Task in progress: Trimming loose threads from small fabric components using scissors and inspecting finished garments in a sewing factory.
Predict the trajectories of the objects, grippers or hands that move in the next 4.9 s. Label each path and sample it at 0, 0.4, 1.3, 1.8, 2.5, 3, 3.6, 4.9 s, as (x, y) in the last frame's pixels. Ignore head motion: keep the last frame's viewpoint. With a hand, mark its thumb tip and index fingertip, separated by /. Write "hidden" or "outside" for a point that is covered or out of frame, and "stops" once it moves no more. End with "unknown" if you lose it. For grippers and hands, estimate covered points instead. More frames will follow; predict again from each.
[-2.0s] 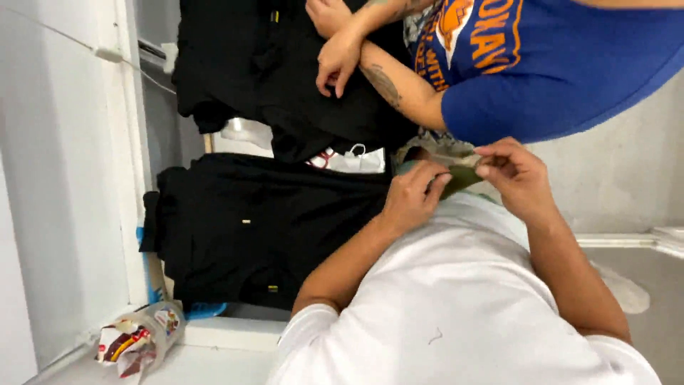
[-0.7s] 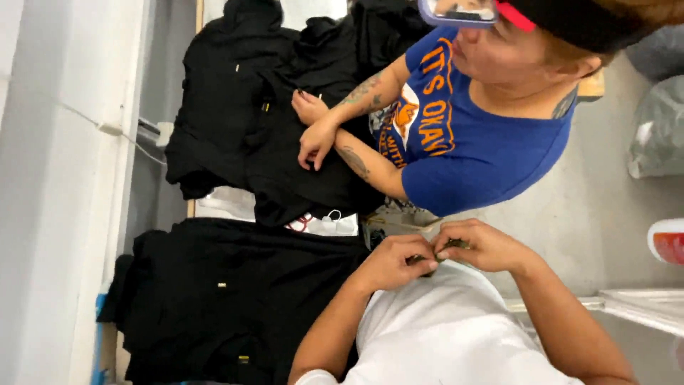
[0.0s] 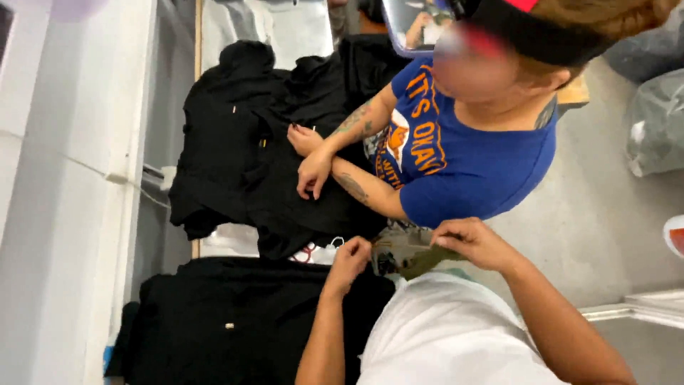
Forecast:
olive green fabric piece: (430, 260) (433, 236) (435, 234) (435, 233) (441, 232) (444, 229) (452, 235) (425, 261)
dark metal thread snips: hidden (353, 257) (350, 256) (347, 255) (345, 251) (348, 250) (346, 249) (398, 262)
left hand: (372, 244)/(371, 253) (369, 259)/(366, 264) (365, 260)/(363, 261) (364, 258)/(362, 260) (361, 255)/(362, 257) (362, 251)/(364, 256) (361, 249)/(364, 254) (415, 260)/(415, 253)
right hand: (436, 239)/(430, 244) (452, 217)/(447, 218) (454, 215)/(449, 211) (453, 217)/(449, 212) (457, 209)/(454, 205) (468, 218)/(466, 213) (474, 218)/(471, 214) (425, 257)/(419, 255)

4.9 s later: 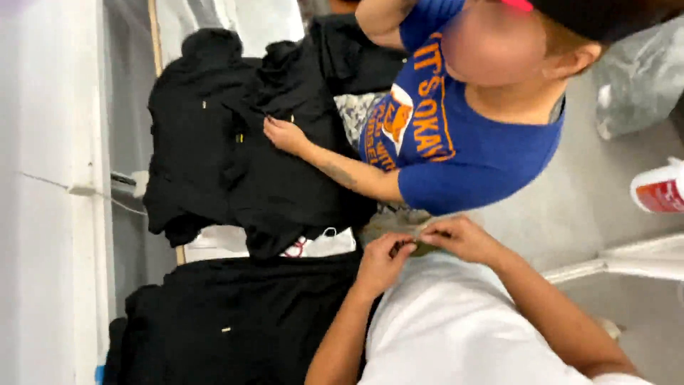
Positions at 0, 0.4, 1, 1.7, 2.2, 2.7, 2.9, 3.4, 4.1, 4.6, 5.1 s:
olive green fabric piece: (423, 245) (418, 248) (425, 265) (427, 258) (427, 261) (416, 259) (409, 264) (407, 262) (405, 263) (407, 266) (419, 276)
dark metal thread snips: (397, 248) (391, 256) (402, 258) hidden hidden hidden hidden hidden hidden (380, 280) (376, 283)
left hand: (413, 245)/(413, 238) (409, 252)/(406, 249) (418, 253)/(413, 247) (406, 250)/(406, 250) (413, 267)/(408, 275) (418, 273)/(410, 282) (392, 267)/(382, 277) (394, 262)/(388, 239) (401, 269)/(390, 280) (401, 274)/(396, 276) (400, 277)/(396, 287)
right hand: (423, 241)/(417, 239) (424, 241)/(418, 241) (422, 235)/(418, 237) (413, 250)/(412, 239) (415, 246)/(416, 246) (413, 239)/(412, 249) (408, 257)/(405, 254) (399, 253)/(401, 255) (400, 245)/(403, 248) (406, 265)/(404, 260) (410, 259)/(407, 258)

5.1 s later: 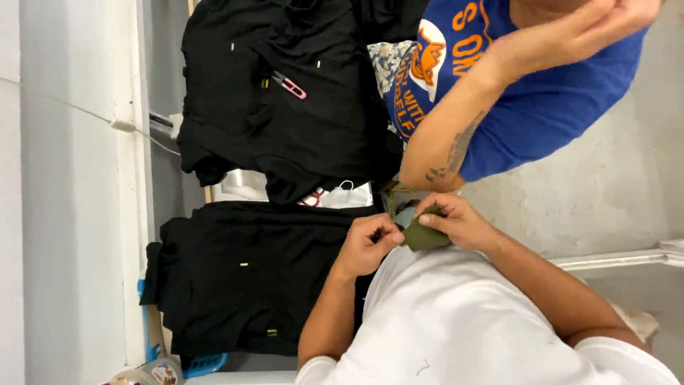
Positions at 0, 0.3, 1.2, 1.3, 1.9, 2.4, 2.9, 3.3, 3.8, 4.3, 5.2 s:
olive green fabric piece: (425, 234) (428, 232) (433, 229) (428, 234) (431, 222) (433, 219) (429, 221) (423, 217) (420, 220) (424, 226) (429, 212)
dark metal thread snips: (377, 235) (374, 227) (377, 233) (381, 233) (400, 218) (396, 212) (393, 212) (393, 208) (394, 207) (401, 214) (388, 208)
left hand: (404, 232)/(398, 241) (400, 223)/(395, 233) (403, 236)/(392, 207) (404, 224)/(405, 221) (418, 222)/(414, 224) (414, 221)/(410, 219) (409, 218)/(408, 212) (411, 214)/(409, 210) (411, 219)/(412, 213) (420, 224)/(419, 219) (409, 205)/(408, 204)
right hand: (420, 216)/(417, 215) (423, 212)/(418, 210) (426, 211)/(421, 210) (415, 217)/(412, 217) (427, 211)/(440, 218) (454, 216)/(454, 219) (459, 219)/(458, 220) (452, 209)/(448, 208) (426, 194)/(422, 154) (420, 222)/(413, 206) (434, 193)/(426, 198)

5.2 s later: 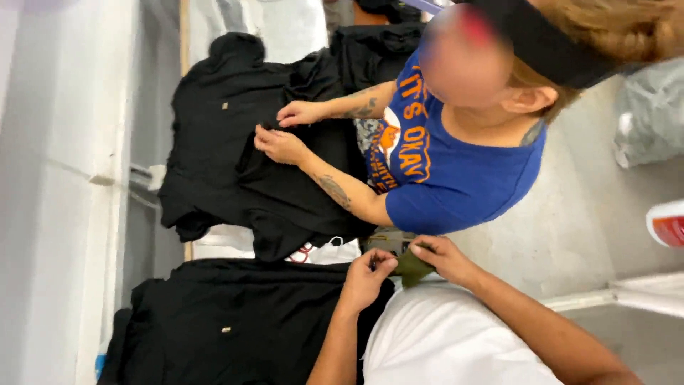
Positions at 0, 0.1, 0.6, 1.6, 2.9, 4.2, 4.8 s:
olive green fabric piece: (413, 266) (414, 259) (425, 258) (462, 235) (455, 240) (459, 257) (459, 266)
dark metal thread snips: (374, 264) (373, 263) (374, 250) (466, 238) (464, 235) (449, 235) (443, 250)
left hand: (394, 261)/(393, 260) (392, 258)/(393, 262) (393, 243)/(389, 244) (472, 246)/(461, 213) (467, 245)/(457, 213) (449, 243)/(447, 216) (458, 246)/(454, 222)
right hand: (416, 248)/(408, 253) (411, 256)/(407, 256) (424, 240)/(419, 235) (489, 211)/(474, 222) (474, 221)/(468, 238) (462, 241)/(455, 242) (462, 241)/(456, 244)

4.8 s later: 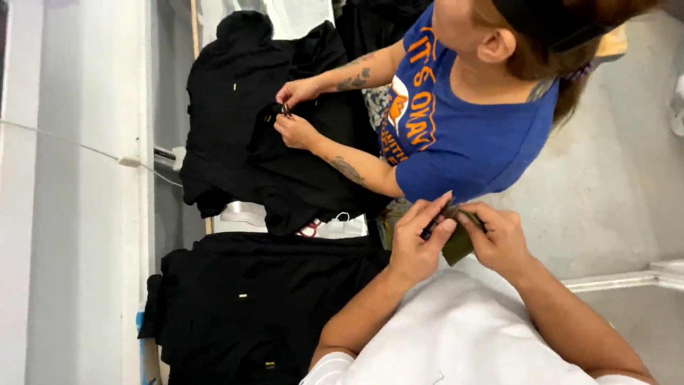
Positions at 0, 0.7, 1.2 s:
olive green fabric piece: (457, 238) (444, 238) (456, 255)
left hand: (451, 218)/(449, 194) (350, 242)/(336, 217) (463, 233)/(458, 210)

